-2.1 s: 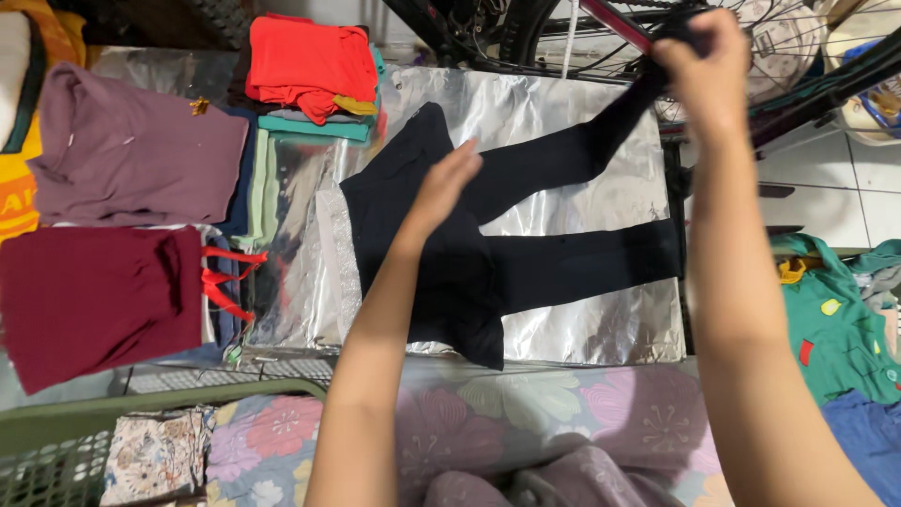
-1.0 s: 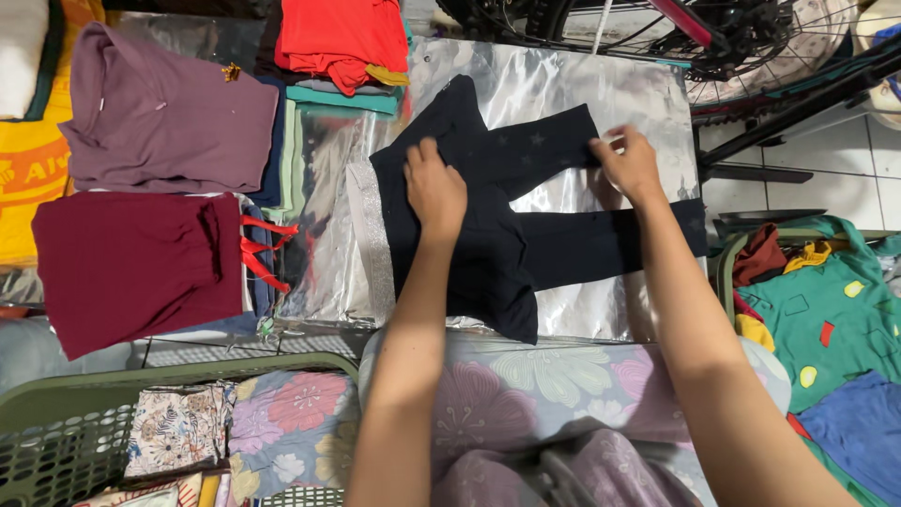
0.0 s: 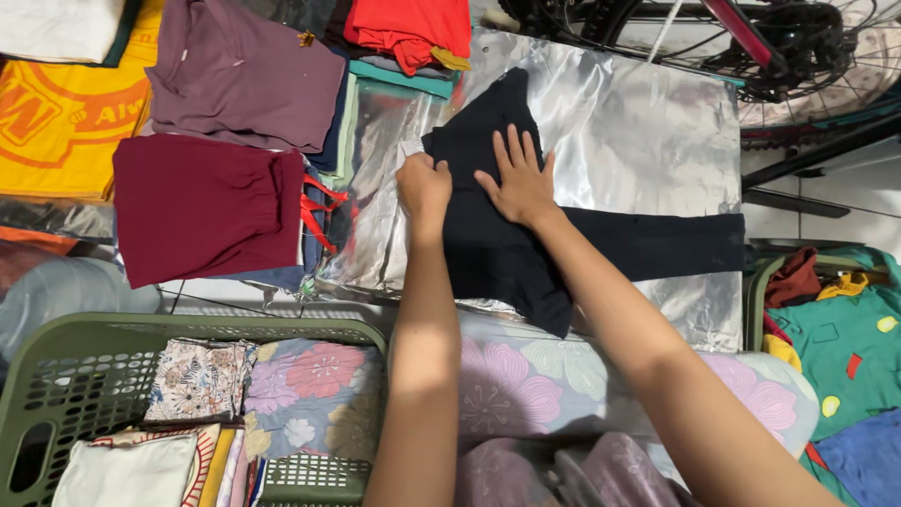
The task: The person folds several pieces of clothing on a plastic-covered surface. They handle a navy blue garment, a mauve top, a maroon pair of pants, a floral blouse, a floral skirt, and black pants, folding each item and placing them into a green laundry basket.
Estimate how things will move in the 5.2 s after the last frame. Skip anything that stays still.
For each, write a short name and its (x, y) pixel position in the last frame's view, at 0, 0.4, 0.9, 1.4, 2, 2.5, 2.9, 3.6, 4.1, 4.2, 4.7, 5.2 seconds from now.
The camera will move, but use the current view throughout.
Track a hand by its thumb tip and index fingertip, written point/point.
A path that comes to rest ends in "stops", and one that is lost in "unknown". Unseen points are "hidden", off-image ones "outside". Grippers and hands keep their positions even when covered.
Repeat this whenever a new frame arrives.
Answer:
black skirted leggings with silver waistband: (490, 218) (503, 212) (489, 206) (490, 212) (497, 208) (504, 206) (501, 209) (513, 184) (501, 195) (500, 195) (504, 208) (508, 196)
left hand: (442, 164)/(433, 168) (472, 169)/(458, 153) (603, 263)/(613, 232) (651, 274)/(642, 236) (543, 219)/(530, 221) (637, 212)/(627, 203) (586, 257)/(579, 227) (435, 188)/(453, 207) (446, 234)/(429, 209) (443, 239)/(427, 210) (465, 300)/(470, 259) (479, 295)/(475, 258)
right hand: (477, 169)/(496, 127) (664, 177)/(690, 161) (736, 235)/(717, 248) (794, 227)/(841, 197) (646, 238)/(658, 234) (639, 261)/(643, 241) (697, 266)/(711, 275) (489, 230)/(500, 225) (555, 265)/(538, 231) (564, 268)/(539, 236) (590, 317)/(579, 309) (582, 261)/(583, 267)

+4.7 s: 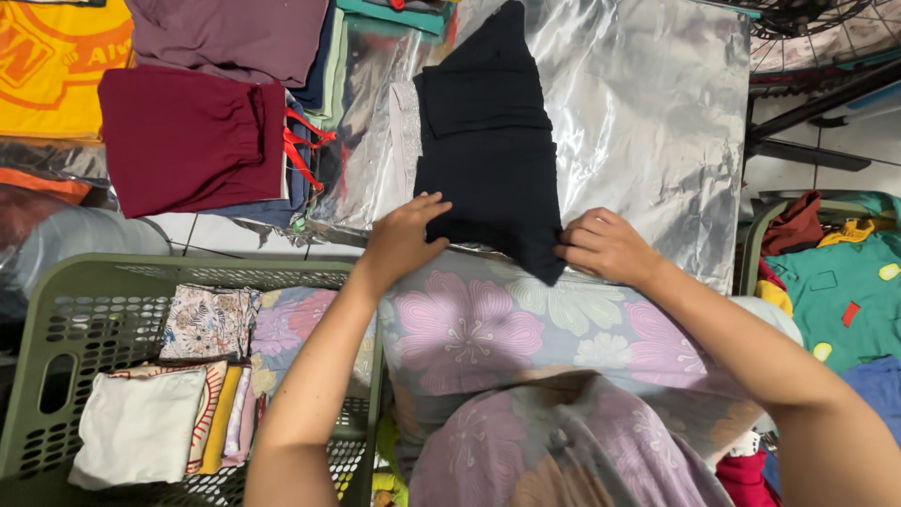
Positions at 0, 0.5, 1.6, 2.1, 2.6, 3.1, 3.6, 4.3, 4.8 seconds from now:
black skirted leggings with silver waistband: (481, 146) (487, 136) (503, 160) (501, 150) (496, 190) (498, 182) (497, 193) (481, 176) (197, 123)
left hand: (445, 240)/(448, 200) (459, 236)/(454, 199) (497, 120)/(489, 78) (464, 114)/(410, 50) (436, 194)/(448, 171) (451, 135)/(447, 115) (471, 189)/(408, 152) (426, 168)/(377, 138) (131, 92)/(74, 67)
right hand: (567, 256)/(555, 247) (562, 202)/(564, 208) (519, 13)/(531, 21) (525, 27)/(539, 12) (561, 251)/(552, 232) (535, 105)/(557, 119) (546, 142)/(573, 149) (534, 150)/(518, 142) (266, 87)/(285, 69)

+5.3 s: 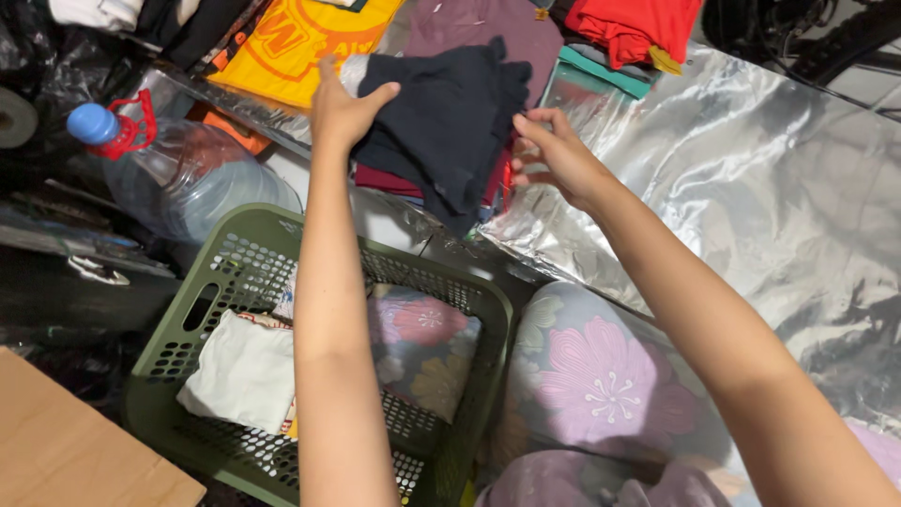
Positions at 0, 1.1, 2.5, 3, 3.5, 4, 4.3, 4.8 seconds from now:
black skirted leggings with silver waistband: (439, 124) (462, 144) stops
small blue shorts: outside outside outside outside outside (836, 314) (863, 325) (858, 324)
left hand: (394, 89)/(330, 55) outside outside outside (735, 272)/(758, 259) (726, 296)/(743, 263) (723, 301)/(711, 282) (717, 342)/(699, 320)
right hand: (520, 126)/(528, 123) outside outside outside (786, 371)/(781, 359) (778, 328)/(803, 303) (838, 376)/(864, 399) (852, 400)/(852, 411)

